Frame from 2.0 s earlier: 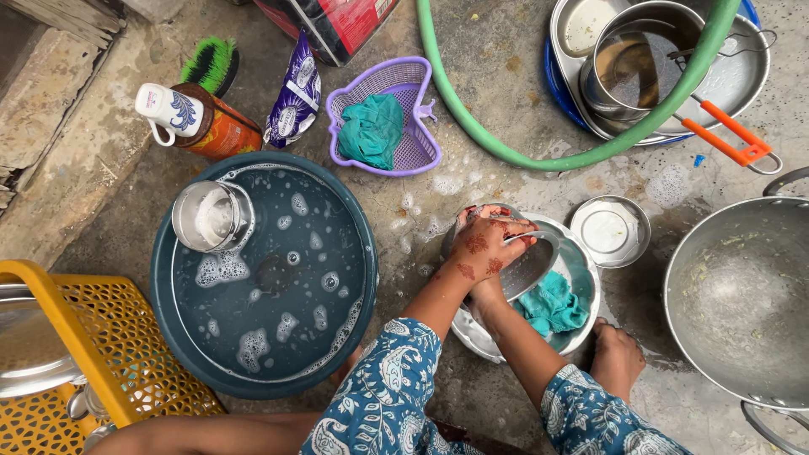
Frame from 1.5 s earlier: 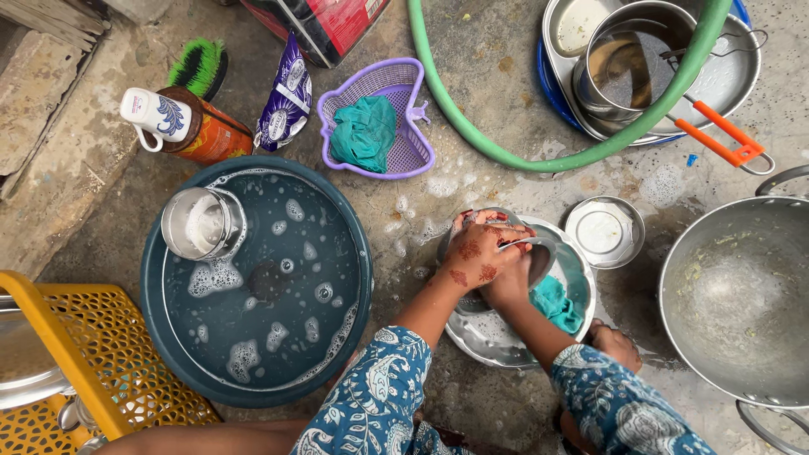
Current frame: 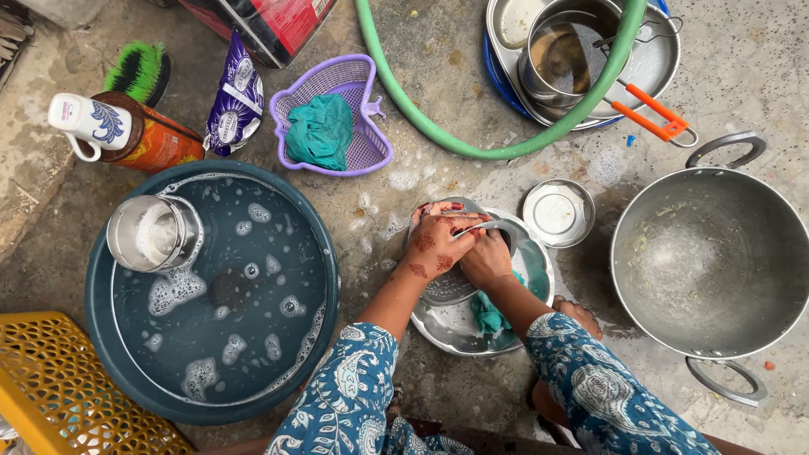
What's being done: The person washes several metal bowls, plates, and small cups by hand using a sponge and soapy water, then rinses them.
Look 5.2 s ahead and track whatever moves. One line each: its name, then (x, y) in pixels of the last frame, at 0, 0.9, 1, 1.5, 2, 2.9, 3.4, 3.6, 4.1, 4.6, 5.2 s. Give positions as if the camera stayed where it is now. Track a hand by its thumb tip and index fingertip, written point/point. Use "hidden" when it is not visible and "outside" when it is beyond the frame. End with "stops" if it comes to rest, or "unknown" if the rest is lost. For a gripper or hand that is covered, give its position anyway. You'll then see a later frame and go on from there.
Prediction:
small aluminium pot: (460, 253) (467, 256) (470, 256) (477, 262) (475, 258) (485, 253) (459, 275) (454, 267) (477, 269) (490, 265) (489, 263)
left hand: (480, 239)/(488, 225) (485, 242)/(491, 230) (489, 243)/(494, 231) (493, 251)/(498, 237) (504, 251)/(506, 239) (503, 248)/(504, 235) (451, 256)/(457, 224) (443, 255)/(456, 222) (469, 255)/(489, 226) (512, 259)/(527, 242) (489, 241)/(509, 215)
right hand: (464, 252)/(462, 244) (459, 258)/(456, 245) (456, 253)/(458, 240) (467, 277)/(459, 270) (478, 320)/(463, 283) (463, 296)/(455, 275) (403, 298)/(409, 284) (447, 320)/(430, 302) (448, 327)/(437, 307) (448, 310)/(451, 286) (494, 280)/(477, 254)

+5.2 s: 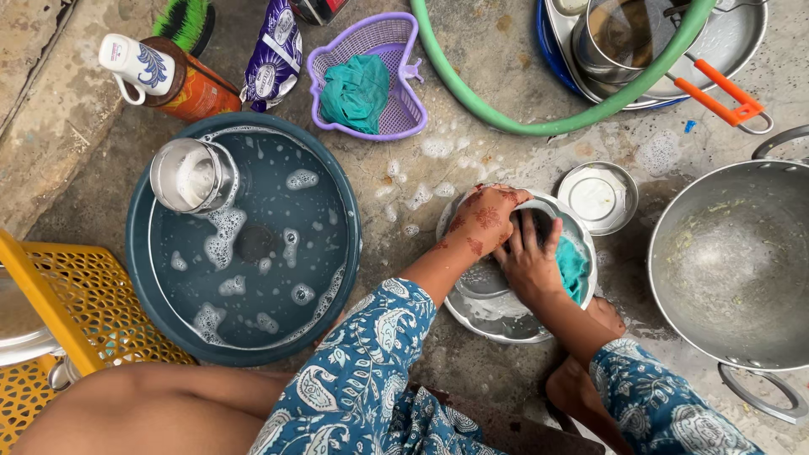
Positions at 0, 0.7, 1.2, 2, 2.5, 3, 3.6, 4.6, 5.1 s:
small aluminium pot: (503, 243) (506, 245) (500, 252) (506, 242) (502, 247) (507, 247) (503, 253) (502, 255) (503, 269)
steel wool scrubber: (532, 226) hidden hidden hidden (533, 226) (528, 241) (524, 242) (520, 247) (530, 254)
left hand: (506, 220)/(529, 195) (524, 227)/(545, 209) (525, 231)/(541, 212) (513, 231)/(540, 209) (512, 225)/(531, 208) (504, 238)/(535, 211) (501, 234)/(528, 210) (487, 236)/(517, 212) (500, 253)/(527, 227)
right hand: (506, 261)/(491, 234) (508, 287)/(499, 268) (513, 272)/(504, 240) (494, 296)/(477, 253) (518, 264)/(511, 239) (503, 283)/(487, 261) (501, 293)/(484, 262) (497, 297)/(482, 266) (506, 293)/(493, 264)

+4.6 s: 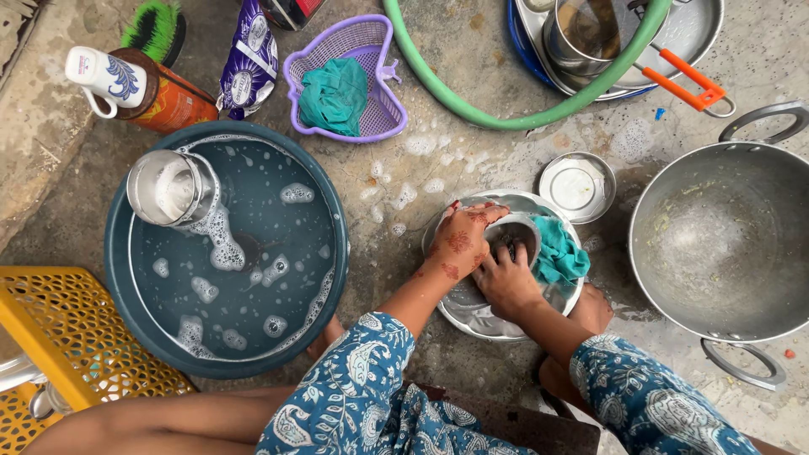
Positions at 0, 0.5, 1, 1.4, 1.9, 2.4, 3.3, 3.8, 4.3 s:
small aluminium pot: (493, 249) (495, 263) (488, 254) (496, 246) (493, 257) (474, 251) (485, 250) stops
steel wool scrubber: (511, 240) (521, 246) (511, 252) (503, 256) (516, 237) (510, 241) (499, 248) hidden hidden
left hand: (478, 231)/(506, 205) (491, 248)/(517, 220) (480, 246)/(503, 217) (488, 239)/(511, 212) (493, 237)/(514, 209) (461, 240)/(479, 208) (479, 236)/(499, 206) (471, 248)/(497, 218) (466, 245)/(492, 216)
right hand: (491, 291)/(474, 261) (499, 286)/(485, 258) (453, 314)/(443, 283) (481, 297)/(468, 274) (500, 276)/(487, 252) (417, 289)/(419, 270) (485, 285)/(471, 267) (462, 314)/(440, 287) (423, 290)/(422, 270)

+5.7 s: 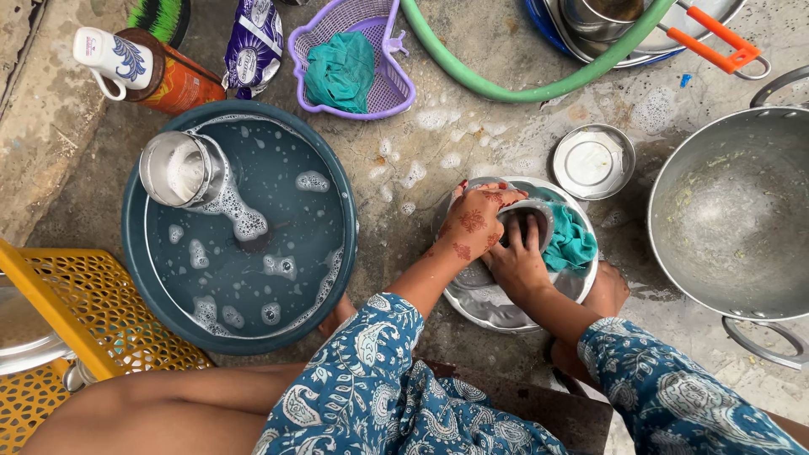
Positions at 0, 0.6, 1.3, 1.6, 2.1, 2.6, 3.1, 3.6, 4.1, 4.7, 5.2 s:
small aluminium pot: (503, 233) (504, 204) (507, 212) (507, 216) (504, 214) (505, 209) (502, 209) (501, 214) stops
steel wool scrubber: (520, 225) hidden hidden (525, 197) (514, 190) (503, 184) (501, 191) (499, 198) hidden hidden (489, 194)
left hand: (490, 225)/(522, 197) (494, 202)/(508, 166) (496, 198)/(525, 175) (487, 197)/(514, 168) (484, 186)/(509, 158) (482, 183)/(508, 156) (478, 181)/(505, 152) (479, 184)/(506, 157) (477, 190)/(507, 162) (477, 190)/(507, 161) (477, 191)/(502, 165)
right hand: (497, 279)/(473, 241) (435, 226)/(444, 205) (456, 250)/(454, 236) (510, 239)/(498, 205) (462, 220)/(467, 212) (485, 201)/(490, 195) (457, 220)/(461, 205) (481, 230)/(482, 226) (460, 221)/(466, 210) (470, 234)/(472, 219) (483, 211)/(496, 188)

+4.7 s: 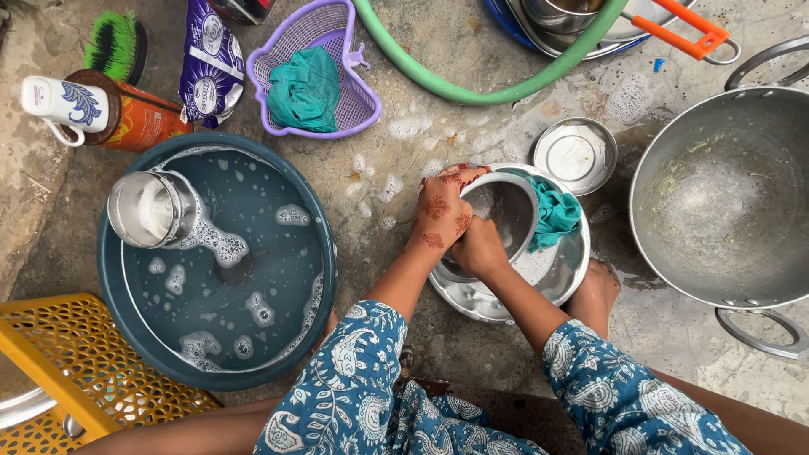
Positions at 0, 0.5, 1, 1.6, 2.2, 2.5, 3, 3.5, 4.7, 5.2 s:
small aluminium pot: (487, 225) (482, 225) (481, 219) (489, 221) (490, 223) (486, 237) (485, 233) (481, 252) (488, 247) (495, 244)
steel wool scrubber: hidden (472, 199) (471, 196) (471, 191) (471, 197) (451, 253) (469, 204) (451, 229) (456, 233) (485, 218)
left hand: (457, 199)/(483, 167) (456, 200)/(479, 172) (451, 193)/(478, 161) (451, 192)/(477, 161) (452, 199)/(476, 165) (446, 213)/(471, 180) (442, 216)/(462, 180) (434, 232)/(459, 197) (439, 253)/(443, 210) (451, 249)/(449, 206)
right hand: (456, 241)/(458, 226) (468, 216)/(478, 192) (447, 238)/(450, 220) (454, 190)/(464, 182) (459, 201)/(478, 185) (477, 259)/(440, 257) (461, 211)/(483, 199) (447, 255)/(436, 233) (454, 257)/(447, 232) (451, 228)/(471, 207)

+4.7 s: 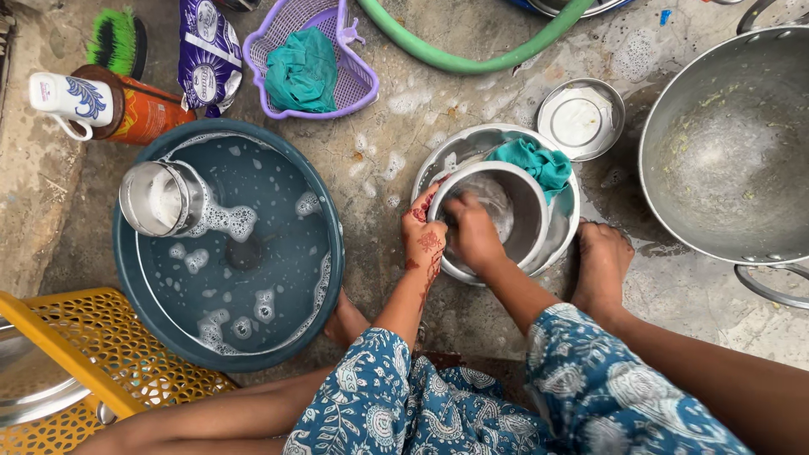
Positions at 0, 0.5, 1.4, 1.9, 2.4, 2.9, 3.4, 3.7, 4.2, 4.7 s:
small aluminium pot: (488, 219) (495, 216) (488, 210) (491, 211) (494, 208) (496, 231) (502, 232) (498, 236) (500, 233) (485, 243)
steel wool scrubber: (456, 207) (484, 190) (483, 200) (462, 212) (467, 196) (479, 249) (485, 203) (471, 252) (486, 203) (485, 229)
left hand: (439, 228)/(441, 185) (451, 224)/(448, 181) (437, 210)/(445, 169) (440, 211)/(447, 171) (446, 219)/(445, 181) (450, 203)/(435, 195) (451, 236)/(448, 233) (445, 231)/(442, 227) (448, 237)/(442, 236) (431, 244)/(426, 243)
right hand: (455, 232)/(446, 207) (450, 203)/(470, 181) (478, 217)/(483, 203) (447, 224)/(448, 210) (451, 218)/(458, 199) (491, 249)/(472, 264) (478, 219)/(503, 207) (492, 262)/(459, 259) (470, 211)/(498, 199) (495, 263)/(490, 248)

